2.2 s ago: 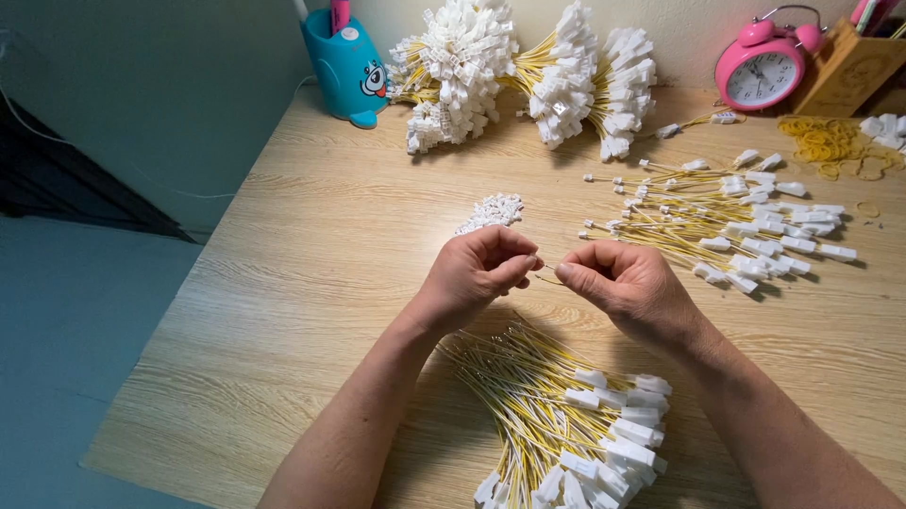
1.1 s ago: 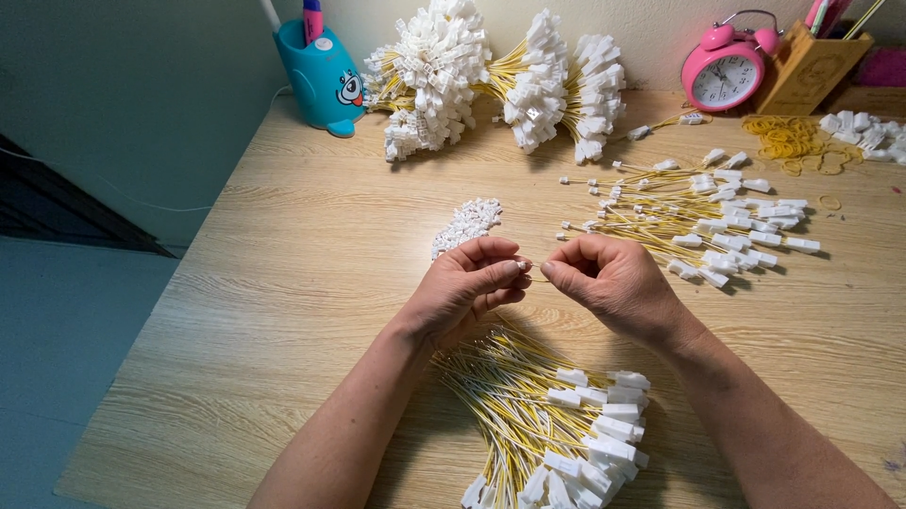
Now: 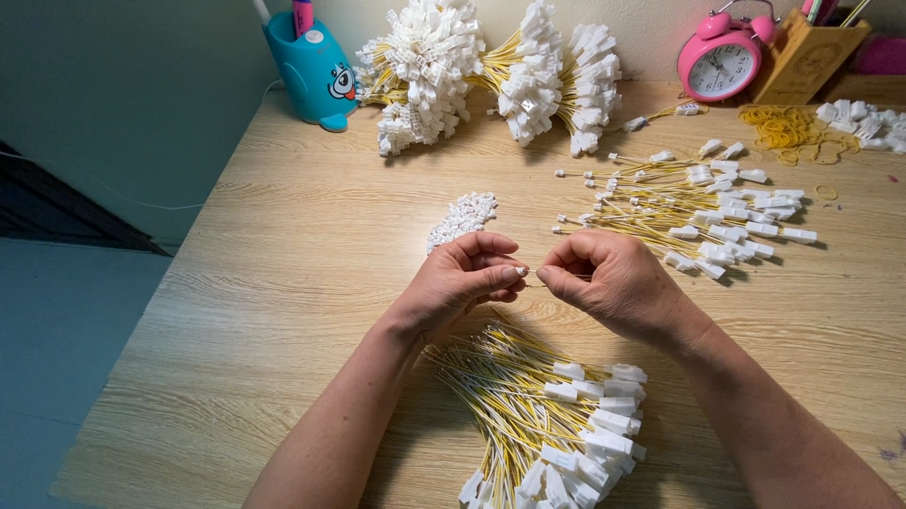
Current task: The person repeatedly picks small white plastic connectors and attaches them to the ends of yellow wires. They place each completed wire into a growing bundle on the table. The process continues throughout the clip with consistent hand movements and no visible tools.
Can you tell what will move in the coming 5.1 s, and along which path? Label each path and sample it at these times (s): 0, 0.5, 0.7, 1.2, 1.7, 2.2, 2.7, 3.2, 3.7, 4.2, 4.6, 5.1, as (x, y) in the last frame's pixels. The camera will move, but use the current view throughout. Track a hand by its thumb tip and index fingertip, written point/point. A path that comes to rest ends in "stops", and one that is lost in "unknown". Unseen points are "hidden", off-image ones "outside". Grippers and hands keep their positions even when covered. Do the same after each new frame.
yellow wire with white plug: (537, 277) (536, 277) (536, 275) (532, 266) stops
left hand: (516, 273)/(513, 248) (521, 276)/(518, 249) (524, 275)/(521, 250) (511, 256)/(509, 241) (510, 251)/(508, 238) (512, 257)/(510, 241) (514, 259)/(514, 243) (513, 259)/(515, 243) (515, 261)/(515, 243) stops
right hand: (544, 277)/(546, 277) (543, 278)/(545, 279) (541, 277)/(543, 279) (535, 277)/(536, 279) (538, 262)/(545, 261) (542, 262)/(548, 261) (545, 260)/(554, 261) (546, 254)/(554, 263) (548, 256)/(558, 264) (548, 257)/(560, 265) (548, 259)/(559, 264) (541, 263)/(554, 269)

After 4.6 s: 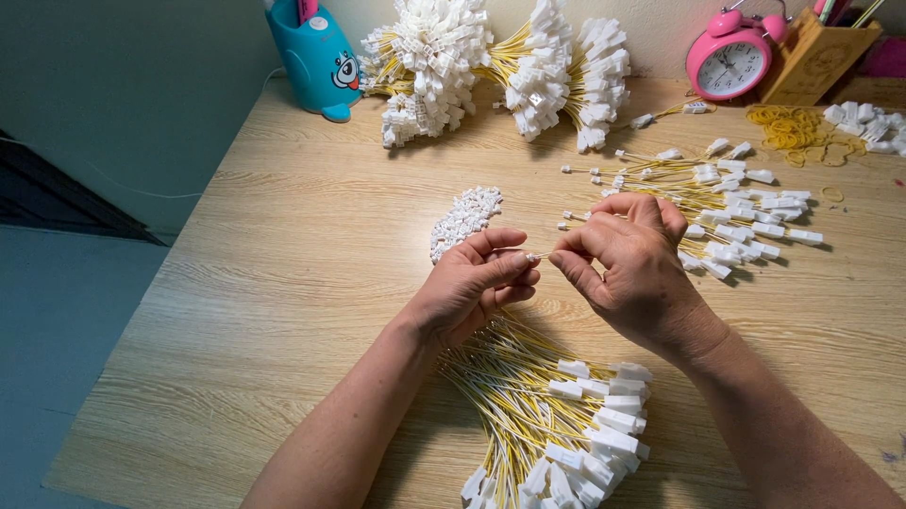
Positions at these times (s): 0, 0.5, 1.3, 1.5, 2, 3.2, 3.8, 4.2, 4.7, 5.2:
yellow wire with white plug: (546, 256) (544, 258) (617, 225) hidden hidden hidden hidden hidden hidden hidden
yellow wire with white plug: hidden hidden hidden hidden (532, 329) (586, 241) (571, 252) (534, 253) (533, 258) (532, 260)
left hand: (521, 256)/(520, 239) (522, 260)/(522, 241) (523, 249)/(524, 224) (533, 253)/(536, 233) (541, 261)/(549, 244) (509, 235)/(513, 236) (506, 243)/(508, 241) (526, 257)/(530, 248) (487, 229)/(478, 197) (470, 241)/(476, 227)
right hand: (554, 253)/(565, 258) (547, 257)/(560, 263) (613, 218)/(622, 192) (601, 274)/(596, 266) (567, 350)/(574, 346) (658, 260)/(658, 234) (630, 267)/(629, 247) (539, 251)/(531, 252) (540, 261)/(541, 267) (538, 267)/(539, 271)

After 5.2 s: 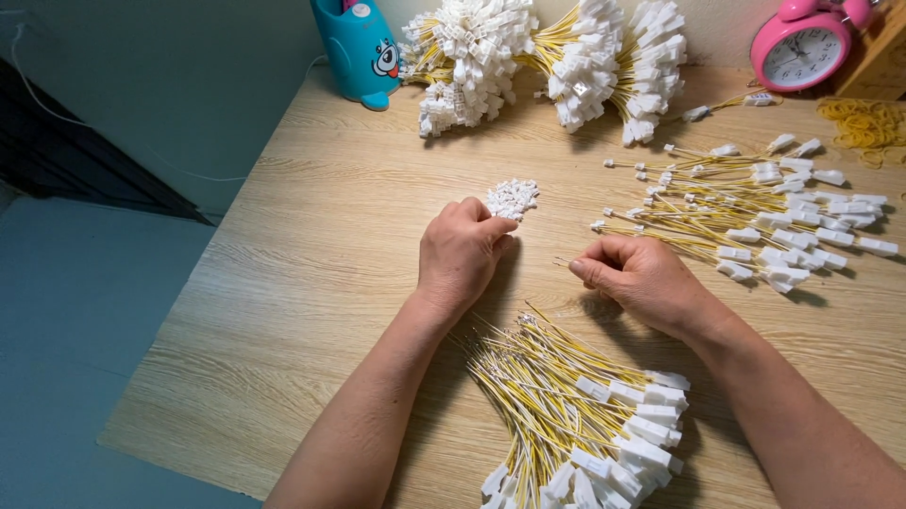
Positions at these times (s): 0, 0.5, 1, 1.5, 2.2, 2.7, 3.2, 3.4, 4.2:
small white connector: hidden hidden hidden (551, 247) (562, 257) (564, 256) (565, 256) (564, 256) (570, 270)
left hand: (505, 240)/(512, 226) (510, 234)/(509, 239) (544, 246)/(538, 240) (545, 236)/(549, 236) (555, 251)/(560, 245) (554, 253)/(560, 246) (554, 254)/(559, 244) (555, 253)/(559, 242) (563, 266)/(562, 243)

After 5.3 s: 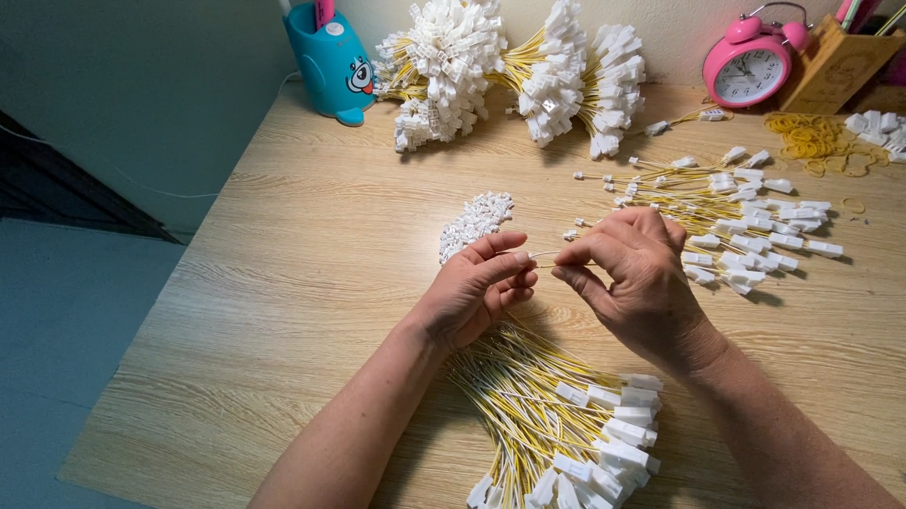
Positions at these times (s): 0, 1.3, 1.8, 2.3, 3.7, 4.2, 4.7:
yellow wire with white plug: (548, 259) (555, 266) (553, 268) (552, 268) (547, 267) (545, 277) (564, 283)
small white connector: (531, 257) (538, 266) (537, 271) (537, 271) (535, 267) (540, 277) (524, 278)
left hand: (523, 256)/(524, 239) (528, 267)/(530, 247) (529, 273)/(535, 252) (527, 273)/(533, 252) (531, 263)/(527, 241) (537, 273)/(539, 246) (520, 279)/(524, 236)

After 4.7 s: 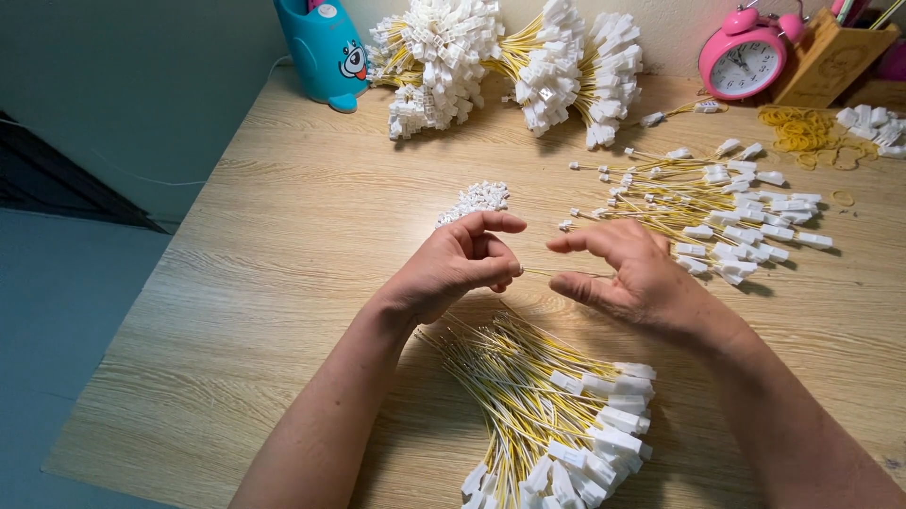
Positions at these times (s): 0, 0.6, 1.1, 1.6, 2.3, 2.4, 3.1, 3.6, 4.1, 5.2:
small white connector: (520, 269) (537, 276) (542, 270) hidden hidden hidden hidden hidden hidden hidden
yellow wire with white plug: hidden hidden hidden (575, 349) (625, 308) (629, 297) (620, 274) (657, 216) (527, 236) (544, 233)
left hand: (515, 269)/(520, 226) (530, 279)/(535, 236) (535, 273)/(536, 231) (532, 263)/(540, 241) (520, 237)/(533, 235) (529, 240)/(546, 240) (571, 309)/(574, 308) (564, 301)/(557, 222) (547, 236)/(558, 237) (535, 227)/(543, 229)
right hand: (552, 276)/(552, 248) (549, 289)/(549, 282) (555, 281)/(552, 278) (638, 357)/(622, 351) (695, 305)/(688, 289) (706, 291)/(689, 265) (697, 246)/(678, 233) (753, 231)/(739, 203) (586, 253)/(583, 232) (547, 227)/(542, 237)

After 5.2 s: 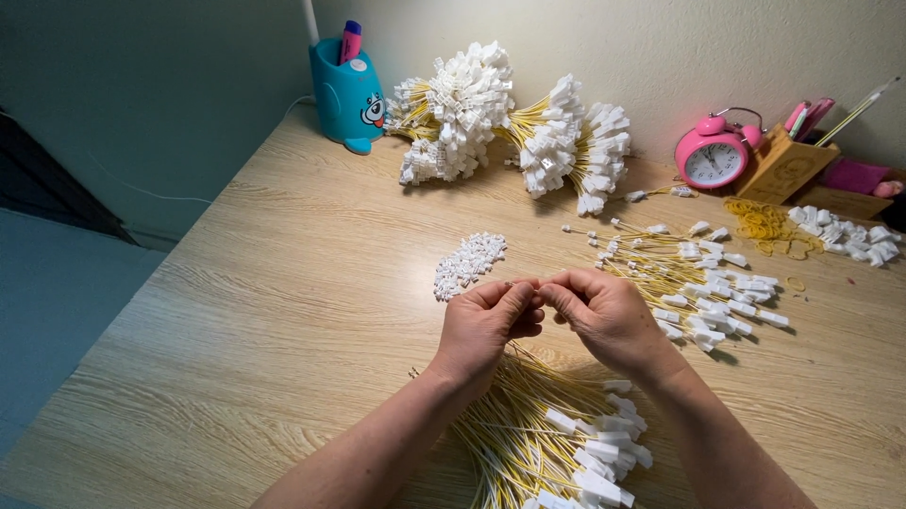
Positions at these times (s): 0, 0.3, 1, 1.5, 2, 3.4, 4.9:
yellow wire with white plug: (538, 290) (539, 293) (542, 302) (547, 304) stops
left hand: (531, 284)/(537, 286) (525, 285)/(519, 274) (532, 294)/(530, 285) (461, 274)/(465, 270) (476, 284)/(471, 289) (511, 281)/(524, 272) (520, 289)/(531, 287)
right hand: (542, 285)/(536, 293) (551, 285)/(548, 299) (548, 300)/(546, 305) (555, 305)/(556, 304) (549, 306)/(548, 304) (546, 306)/(545, 305) (557, 311)/(555, 312)

